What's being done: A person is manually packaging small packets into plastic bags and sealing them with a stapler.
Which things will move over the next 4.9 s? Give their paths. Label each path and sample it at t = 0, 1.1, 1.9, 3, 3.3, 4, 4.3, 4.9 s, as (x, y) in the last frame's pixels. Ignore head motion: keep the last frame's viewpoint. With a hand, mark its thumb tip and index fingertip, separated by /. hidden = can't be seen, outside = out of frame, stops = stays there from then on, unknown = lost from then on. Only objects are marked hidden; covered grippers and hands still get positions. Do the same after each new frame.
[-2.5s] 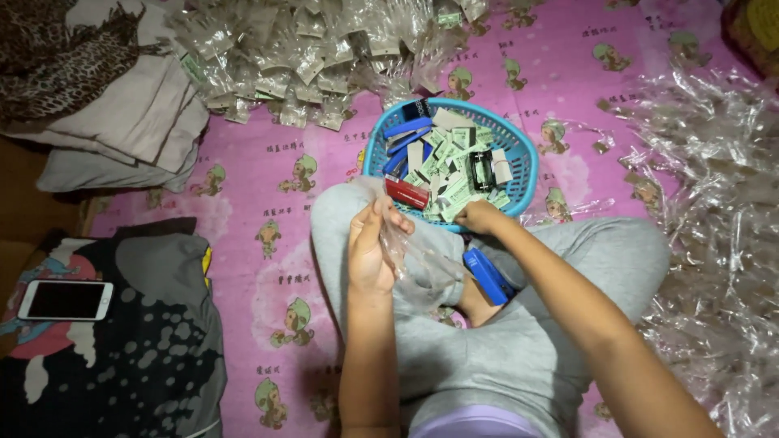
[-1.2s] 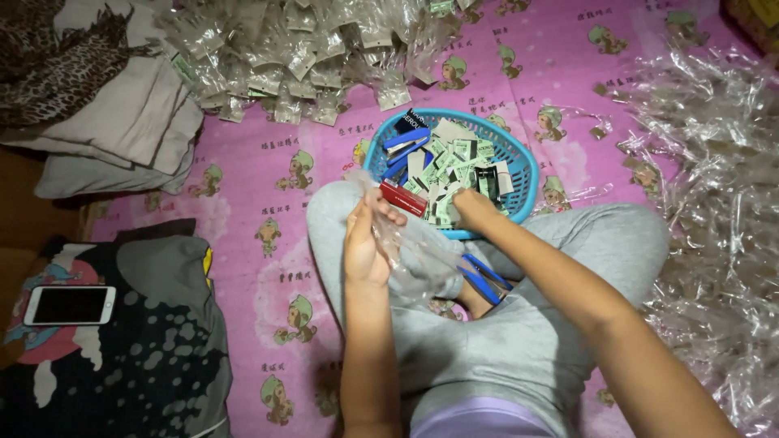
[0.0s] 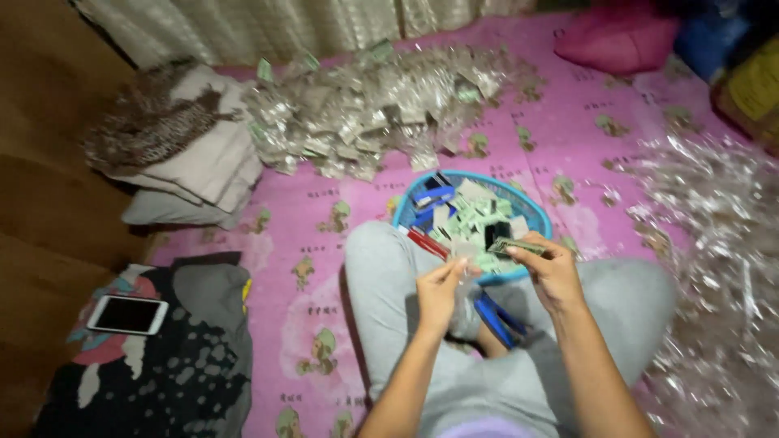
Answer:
blue stapler: (497, 319) (497, 319) (564, 257) (524, 265) (486, 283) (497, 302) stops
small black box-shaped tool: (498, 236) (498, 236) (498, 236) (498, 236) (498, 236) (522, 229) (502, 245) (482, 261)
green printed label card: (521, 247) (494, 257) (502, 268) (501, 282) (452, 249) (468, 261) (469, 264) (464, 260)
bunch of clear plastic packets: (464, 298) (472, 307) hidden (486, 311) (454, 297) (458, 302) (462, 305) (466, 308)
left hand: (469, 261)/(467, 255) (485, 268)/(485, 261) (484, 278)/(486, 271) (488, 296)/(490, 296) (436, 263)/(439, 257) (456, 269)/(456, 262) (460, 271)/(460, 265) (457, 275)/(459, 269)
right hand: (508, 250)/(515, 251) (535, 244)/(508, 237) (585, 235)/(585, 243) (527, 234)/(523, 254) (470, 284)/(490, 284) (543, 215)/(523, 213) (485, 258)/(496, 240) (478, 252)/(493, 264)

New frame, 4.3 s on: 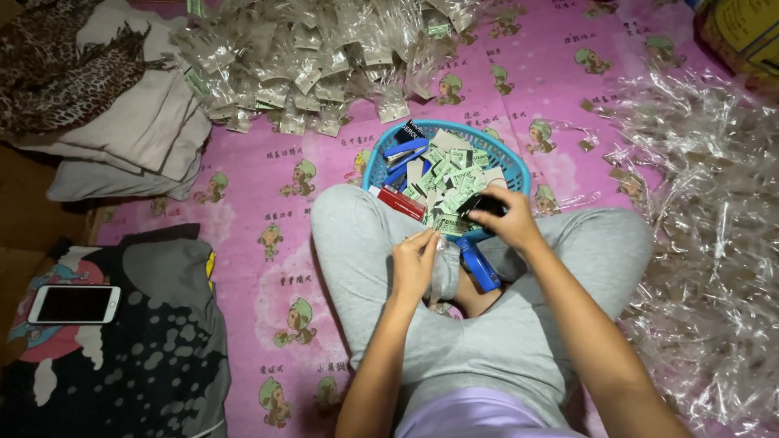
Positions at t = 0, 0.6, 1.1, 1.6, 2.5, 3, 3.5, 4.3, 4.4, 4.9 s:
small black box-shaped tool: (483, 207) (461, 223) (485, 197) stops
green printed label card: (448, 225) (442, 221) (468, 241) (519, 303) (503, 271) (500, 259) stops
bunch of clear plastic packets: (442, 270) (445, 272) (454, 281) (489, 306) (471, 295) (471, 287) stops
bunch of clear plastic packets: hidden hidden hidden hidden (721, 256) (585, 241) (559, 223) (556, 267) (555, 272) (559, 263)
left hand: (439, 232)/(438, 226) (435, 236)/(437, 230) (449, 251)/(451, 252) (499, 300)/(501, 297) (475, 268)/(483, 267) (628, 290)/(602, 225) (578, 209)/(607, 224) (582, 255)/(592, 271) (571, 252)/(585, 264) (574, 249)/(582, 250)
right hand: (464, 217)/(475, 196) (456, 210)/(472, 222) (473, 175)/(491, 188) (671, 302)/(650, 306) outside/(762, 252) (578, 262)/(576, 274) (619, 256)/(604, 263) (594, 269)/(586, 259) (604, 258)/(590, 245) (619, 225)/(627, 219)

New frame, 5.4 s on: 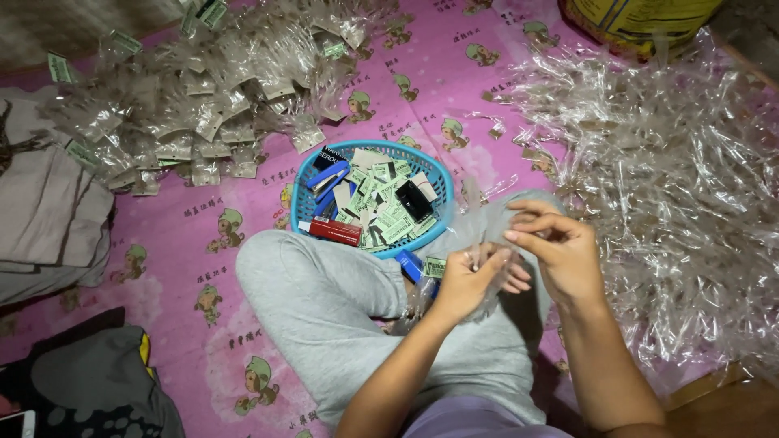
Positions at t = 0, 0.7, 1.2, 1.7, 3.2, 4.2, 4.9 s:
blue stapler: (413, 266) (413, 266) (413, 266) (413, 266) (413, 266) (413, 266) (421, 234)
green printed label card: (435, 268) (435, 268) (435, 268) (435, 268) (430, 275) (411, 214) (343, 211)
bunch of clear plastic packets: (487, 253) (495, 259) (497, 260) (501, 266) (386, 248) (405, 270) (369, 258)
left hand: (509, 251)/(517, 261) (513, 264)/(525, 264) (480, 236)/(505, 250) (470, 240)/(504, 245) (391, 224)/(386, 216) (414, 238)/(407, 243) (347, 226)/(349, 250)
right hand: (506, 236)/(517, 226) (492, 238)/(508, 224) (500, 243)/(516, 234) (507, 251)/(523, 242) (415, 287)/(416, 269) (411, 217)/(438, 187) (414, 254)/(428, 241)

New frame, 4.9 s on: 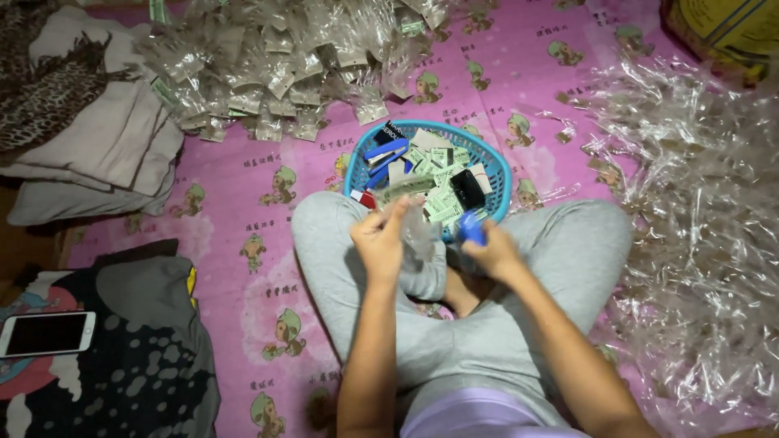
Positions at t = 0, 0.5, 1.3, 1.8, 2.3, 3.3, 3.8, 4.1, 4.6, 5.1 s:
blue stapler: (471, 227) (521, 195) (500, 197) (467, 263) stops
green printed label card: (405, 189) (477, 215) (444, 212) (434, 207) (489, 304) (430, 300) (402, 298) stops
bunch of clear plastic packets: (417, 240) (428, 254) (444, 274) (438, 258) hidden hidden (421, 302) stops
bunch of clear plastic packets: hidden hidden hidden hidden (651, 316) (579, 245) (534, 268) (505, 242) (510, 261) (521, 274)
left hand: (407, 203)/(405, 227) (477, 224)/(479, 222) (448, 230)/(443, 238) (442, 229)/(438, 214) (487, 320)/(490, 306) (599, 263)/(588, 281) (553, 271)/(550, 286) (526, 229)/(537, 238) (547, 267)/(552, 263) (547, 284)/(539, 303)
right hand: (461, 245)/(477, 236) (554, 157)/(510, 177) (478, 196)/(485, 199) (583, 279)/(571, 255) (655, 320)/(666, 307) (587, 238)/(591, 236) (748, 236)/(759, 231) (711, 240)/(728, 240) (582, 247)/(560, 244) (552, 273)/(540, 261)

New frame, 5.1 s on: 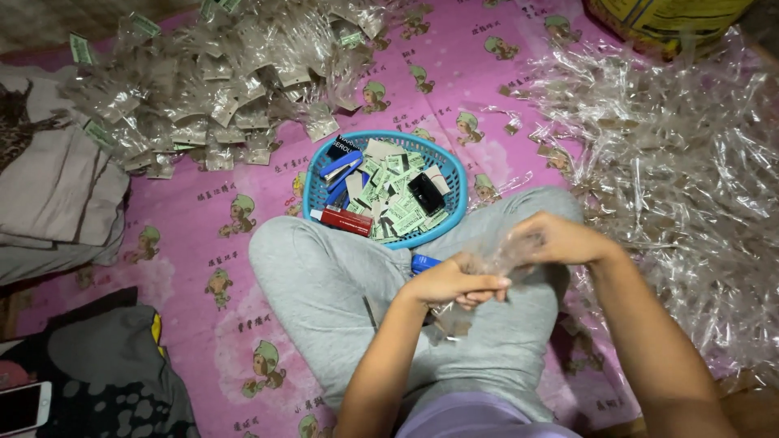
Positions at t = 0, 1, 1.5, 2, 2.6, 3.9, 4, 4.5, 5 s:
blue stapler: (426, 264) (426, 264) (426, 264) (426, 264) (426, 264) (426, 264) (426, 264) (436, 274) (401, 291)
bunch of clear plastic packets: (483, 274) (482, 263) (482, 258) (537, 246) (539, 268) (691, 269) (665, 263) (374, 269) (329, 275)
left hand: (507, 280)/(503, 300) (504, 254)/(516, 258) (507, 250)/(521, 247) (547, 236)/(552, 239) (544, 244)/(553, 243) (684, 277)/(703, 236) (650, 260)/(663, 244) (351, 214)/(364, 214) (286, 245)/(296, 241)
right hand: (512, 268)/(500, 258) (518, 252)/(517, 245) (504, 234)/(521, 232) (573, 246)/(589, 246) (565, 219)/(579, 203) (696, 257)/(728, 265) (677, 241)/(708, 247) (448, 301)/(440, 273) (370, 339)/(372, 305)

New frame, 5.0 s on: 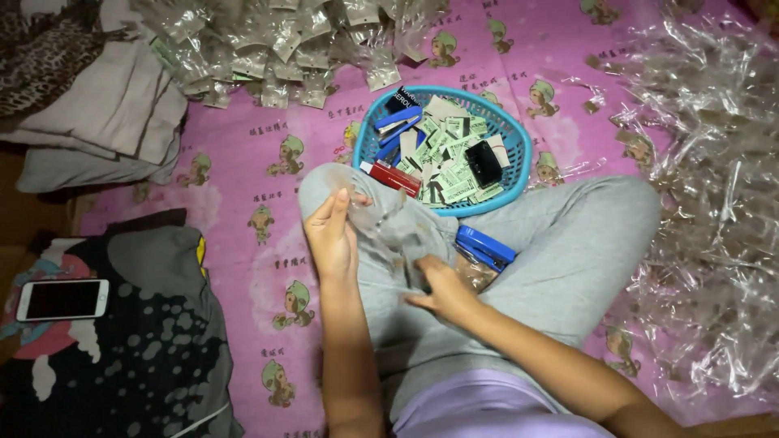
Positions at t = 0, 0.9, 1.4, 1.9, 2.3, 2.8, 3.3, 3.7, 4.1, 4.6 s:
blue stapler: (486, 248) (486, 248) (486, 248) (486, 248) (470, 239) (559, 181) (538, 194) (533, 196) (511, 203) (482, 247)
green printed label card: (411, 273) (485, 227) (494, 213) (476, 200) (403, 200) (473, 242) (474, 225) (475, 225) (435, 182) hidden
bunch of clear plastic packets: (380, 229) (479, 266) (480, 265) (470, 257) (427, 240) (421, 234) (431, 237) (469, 252) (454, 242) hidden
left hand: (342, 191)/(352, 189) (501, 236)/(499, 222) (500, 239)/(493, 234) (496, 208)/(487, 217) (421, 204)/(421, 212) (466, 240)/(465, 229) (474, 221)/(474, 214) (491, 227)/(481, 219) (427, 200)/(423, 184) unknown
right hand: (404, 298)/(411, 265) (494, 235)/(514, 233) (505, 213)/(535, 196) (488, 201)/(518, 192) (469, 257)/(475, 232) (584, 144)/(554, 142) (591, 160)/(528, 176) (556, 171)/(514, 188) (491, 191)/(505, 189) (525, 226)/(540, 199)

